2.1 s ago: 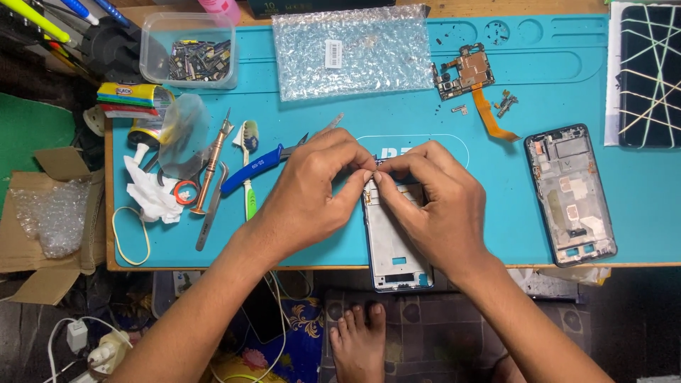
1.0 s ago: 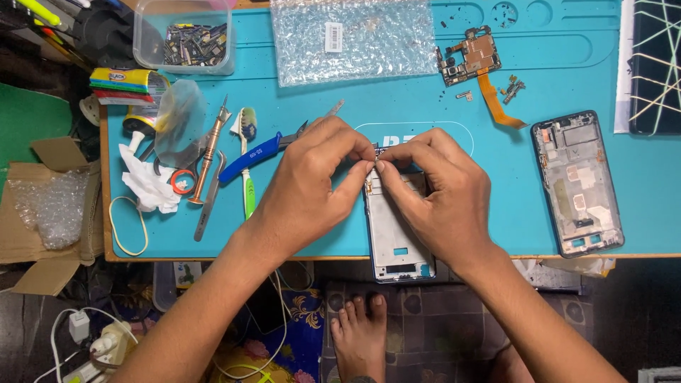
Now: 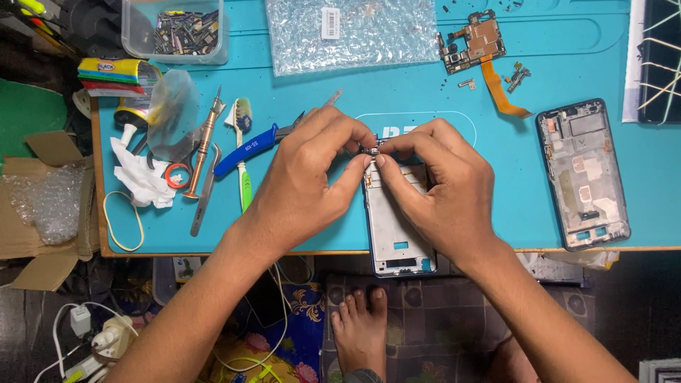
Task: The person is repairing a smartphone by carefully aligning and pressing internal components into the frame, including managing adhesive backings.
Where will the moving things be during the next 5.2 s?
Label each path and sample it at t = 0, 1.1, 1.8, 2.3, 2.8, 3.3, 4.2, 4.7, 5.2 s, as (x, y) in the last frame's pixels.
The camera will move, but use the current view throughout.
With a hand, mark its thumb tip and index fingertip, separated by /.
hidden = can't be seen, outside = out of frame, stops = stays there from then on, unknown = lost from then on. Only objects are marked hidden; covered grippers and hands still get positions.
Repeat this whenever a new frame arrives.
left hand: (360, 163)/(367, 149) (370, 157)/(371, 152) (366, 152)/(367, 152) (359, 164)/(366, 152) (370, 159)/(372, 157) (334, 161)/(333, 151) (360, 230)/(343, 233) (378, 293)/(367, 291) (482, 315)/(471, 301)
right hand: (382, 159)/(383, 152) (390, 159)/(388, 151) (390, 161)/(387, 151) (392, 159)/(389, 149) (392, 157)/(388, 150) (394, 156)/(388, 144) (406, 147)/(409, 141) (417, 141)/(419, 134) (432, 170)/(428, 135)

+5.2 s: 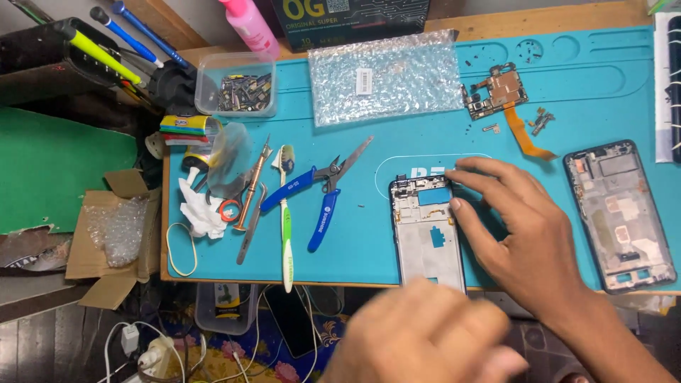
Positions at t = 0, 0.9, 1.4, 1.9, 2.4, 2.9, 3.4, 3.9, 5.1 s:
silver phone frame with open cutouts: (428, 236) (409, 239) (402, 248) (396, 229) (399, 229) (398, 236) (421, 262) (420, 249) (361, 209)
left hand: (513, 352)/(500, 336) (413, 312)/(393, 238) (398, 301)/(372, 227) (378, 287)/(366, 208) (375, 284)/(370, 206) (374, 288)/(374, 212) (393, 309)/(411, 243) (391, 295)/(407, 237) (355, 267)/(330, 201)
right hand: (459, 207)/(453, 176) (462, 211)/(452, 186) (465, 216)/(455, 195) (486, 207)/(445, 194) (487, 220)/(449, 202) (498, 214)/(477, 187) (585, 188)/(570, 157) (540, 207)/(533, 174) (473, 203)/(463, 146)

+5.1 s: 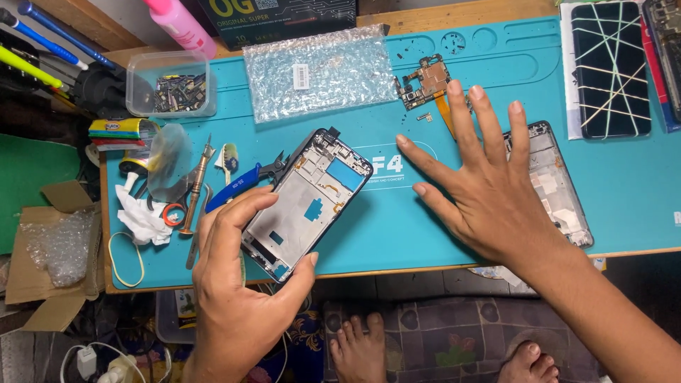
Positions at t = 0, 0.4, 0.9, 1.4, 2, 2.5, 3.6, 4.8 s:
silver phone frame with open cutouts: (305, 205) (318, 210) (363, 236) (356, 238) (356, 236) (355, 238) (365, 233) (362, 233)
small metal bracket: (424, 117) (424, 117) (424, 117) (424, 117) (424, 117) hidden (396, 197) (398, 216)
left hand: (305, 262)/(272, 200) (315, 267)/(287, 203) (340, 283)/(353, 227) (341, 281)/(342, 235) (326, 265)/(324, 232) (323, 260)/(321, 231) (385, 230)/(381, 202) (395, 228)/(401, 204)
right hand: (415, 191)/(401, 138) (422, 193)/(405, 154) (472, 166)/(471, 163) (555, 129)/(556, 121) (457, 135)/(473, 105) (428, 137)/(421, 129) (414, 207)/(404, 191) (430, 229)/(424, 219)

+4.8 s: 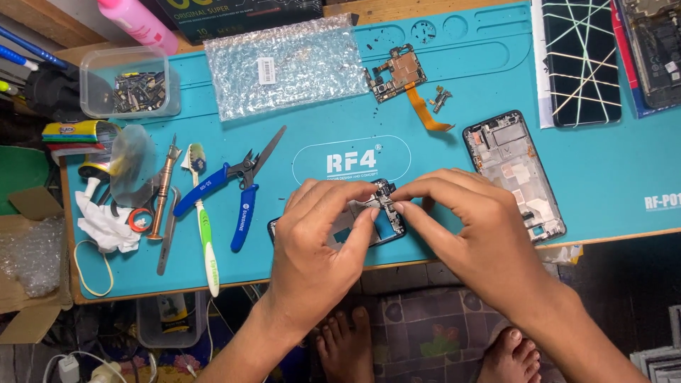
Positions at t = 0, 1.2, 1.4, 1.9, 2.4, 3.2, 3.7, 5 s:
small metal bracket: (371, 202) (383, 196) (381, 194) (376, 212) (364, 204) (388, 204) (385, 207) (383, 201)
left hand: (369, 214)/(374, 190) (375, 212)/(378, 196) (369, 208)/(374, 196) (371, 223)/(373, 214) (356, 215)/(355, 204) (380, 214)/(382, 204) (380, 218)/(381, 210) (372, 214)/(375, 208)
right hand: (406, 214)/(400, 203) (396, 197)/(386, 209) (398, 194)/(391, 205) (382, 248)/(382, 185) (382, 245)/(380, 192) (399, 217)/(391, 198) (394, 213)/(392, 204) (394, 210)/(394, 199)

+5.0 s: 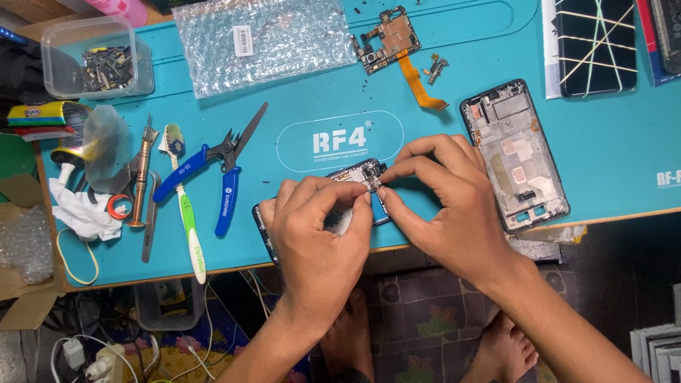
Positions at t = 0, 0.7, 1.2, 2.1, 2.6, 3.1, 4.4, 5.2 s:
left hand: (364, 199)/(366, 193) (367, 199)/(368, 194) (367, 196)/(367, 192) (364, 190)/(364, 183) (362, 191)/(361, 180) (363, 191)/(369, 160) (356, 187)/(368, 165) (358, 186)/(367, 164)
right hand: (388, 195)/(387, 183) (388, 197)/(384, 186) (390, 195)/(384, 180) (388, 193)/(388, 185) (388, 194)/(386, 182) (392, 194)/(386, 168) (383, 169)/(380, 157) (383, 168)/(382, 159)

